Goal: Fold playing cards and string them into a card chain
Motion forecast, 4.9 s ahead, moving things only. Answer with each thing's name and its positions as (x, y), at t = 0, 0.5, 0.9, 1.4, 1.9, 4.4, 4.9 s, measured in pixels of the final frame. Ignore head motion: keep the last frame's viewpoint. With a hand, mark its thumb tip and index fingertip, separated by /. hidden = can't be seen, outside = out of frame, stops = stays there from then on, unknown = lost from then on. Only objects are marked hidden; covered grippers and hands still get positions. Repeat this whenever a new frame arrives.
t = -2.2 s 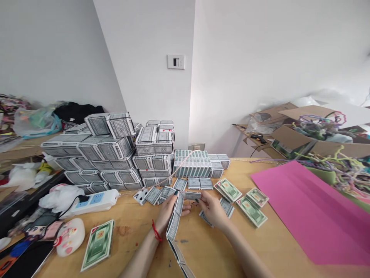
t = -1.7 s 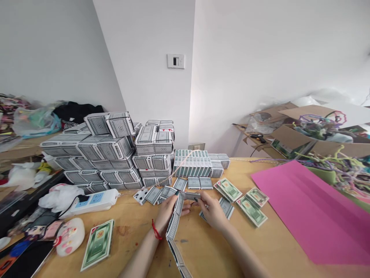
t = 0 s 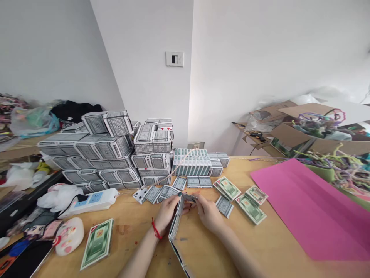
chain of folded playing cards: (172, 232) (171, 233) (171, 234) hidden hidden hidden (163, 231)
folded playing card: hidden hidden hidden (168, 219) (171, 217) (189, 192) (184, 194)
right hand: (197, 203)/(190, 198) (196, 203)/(190, 203) (196, 204)/(190, 203) (192, 204)/(188, 199) (169, 244)/(168, 235) (198, 196)/(192, 197) (196, 199)/(191, 202)

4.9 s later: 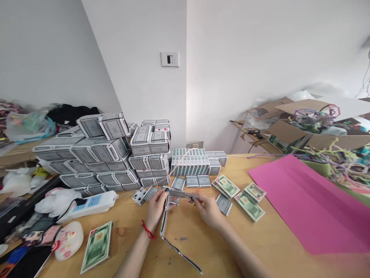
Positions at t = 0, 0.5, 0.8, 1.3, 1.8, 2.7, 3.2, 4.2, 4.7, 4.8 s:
chain of folded playing cards: (162, 232) (161, 234) (162, 234) (162, 237) (165, 238) (168, 240) (180, 250) (181, 243) (168, 247) (168, 247)
folded playing card: (183, 194) (184, 196) (184, 197) (185, 198) (183, 199) (184, 200) (185, 202) (186, 202) (187, 209) (188, 209)
left hand: (168, 192)/(169, 192) (172, 195)/(175, 195) (173, 196)/(175, 197) (173, 196)/(176, 201) (173, 196)/(177, 198) (176, 197)/(180, 201) (181, 200)/(186, 201) (180, 200)/(182, 196) (182, 202)/(185, 202) (182, 202)/(186, 203)
right hand: (195, 198)/(190, 202) (199, 195)/(191, 196) (198, 196)/(191, 196) (203, 201)/(192, 196) (201, 203)/(189, 196) (195, 202)/(186, 201) (194, 200)/(187, 203) (190, 207)/(185, 208) (192, 210)/(186, 204) (191, 213)/(185, 205)

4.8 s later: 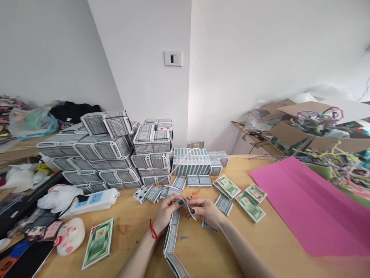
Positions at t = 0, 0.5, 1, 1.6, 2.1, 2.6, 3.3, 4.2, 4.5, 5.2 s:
chain of folded playing cards: (169, 246) (172, 245) (183, 244) (185, 245) (180, 246) (177, 245) (183, 240) (183, 243) (183, 243) (185, 239)
folded playing card: (189, 208) (186, 210) (187, 202) (186, 204) (187, 198) (185, 198) (182, 196) (184, 199) (184, 199) (181, 197)
folded playing card: (209, 224) (209, 224) (209, 224) (209, 224) (209, 224) (209, 224) (200, 208) stops
folded playing card: (205, 181) (205, 181) (205, 181) (205, 181) (205, 181) (205, 181) (205, 181) (205, 181) (203, 183) (203, 196)
left hand: (183, 201)/(187, 202) (183, 200)/(185, 199) (186, 200)/(187, 201) (188, 206)/(186, 207) (184, 198)/(189, 195) (181, 197)/(185, 197) (178, 195)/(177, 203) (179, 197)/(180, 202) (180, 197)/(180, 204) (176, 195)/(177, 204)
right hand: (192, 212)/(186, 204) (186, 209)/(181, 207) (189, 205)/(188, 212) (192, 208)/(187, 211) (190, 204)/(191, 192) (203, 209)/(200, 199) (204, 205)/(207, 207) (204, 194)/(202, 183) (205, 190)/(202, 175) (209, 191)/(199, 192)

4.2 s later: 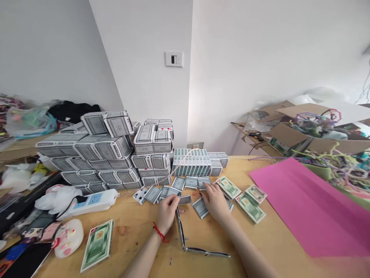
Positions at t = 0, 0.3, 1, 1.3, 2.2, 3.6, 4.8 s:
chain of folded playing cards: (183, 244) (183, 244) (186, 241) (182, 236) (181, 243) (180, 248) (184, 253)
folded playing card: (184, 200) (184, 200) (181, 198) (177, 195) (180, 195) (185, 200) (188, 203)
folded playing card: (204, 182) (203, 184) (203, 196) (200, 199) (195, 204) (197, 208) (197, 208)
left hand: (180, 197)/(181, 203) (180, 198)/(180, 205) (176, 196)/(177, 205) (171, 195)/(175, 202) (175, 196)/(176, 206) (180, 198)/(184, 206) (183, 201)/(186, 208)
right hand: (204, 194)/(202, 184) (205, 191)/(202, 176) (209, 192)/(199, 193) (207, 195)/(197, 193) (195, 207)/(189, 200) (195, 209)/(188, 201) (195, 211)/(192, 210)

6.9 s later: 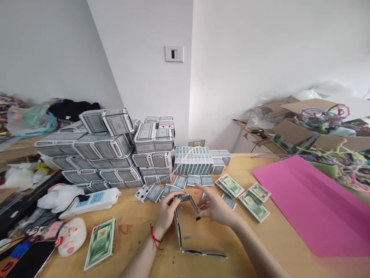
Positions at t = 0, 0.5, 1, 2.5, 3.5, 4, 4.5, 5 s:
chain of folded playing cards: (180, 245) (183, 248) (183, 250) (184, 235) stops
folded playing card: (184, 198) (187, 204) (189, 205) (194, 213) stops
folded playing card: (194, 205) (195, 214) (198, 214) (206, 225) stops
green playing card box: (231, 185) (231, 185) (229, 184) (204, 188) stops
left hand: (180, 198)/(185, 194) (183, 201)/(188, 202) (184, 202)/(189, 201) (194, 187)/(195, 179) (195, 189)/(197, 182) (194, 190)/(197, 180) (194, 190)/(197, 181) (195, 187)/(192, 190)
right hand: (199, 218)/(197, 187) (209, 213)/(200, 196) (228, 190)/(235, 177) (206, 192)/(204, 183) (204, 196)/(202, 186) (203, 197)/(202, 186) (202, 197)/(202, 186) (204, 196)/(206, 183)

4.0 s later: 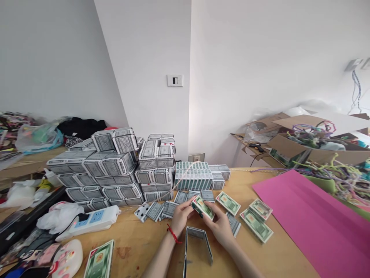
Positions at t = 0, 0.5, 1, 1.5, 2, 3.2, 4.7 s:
left hand: (195, 206)/(197, 196) (195, 207)/(198, 197) (195, 204)/(193, 207) stops

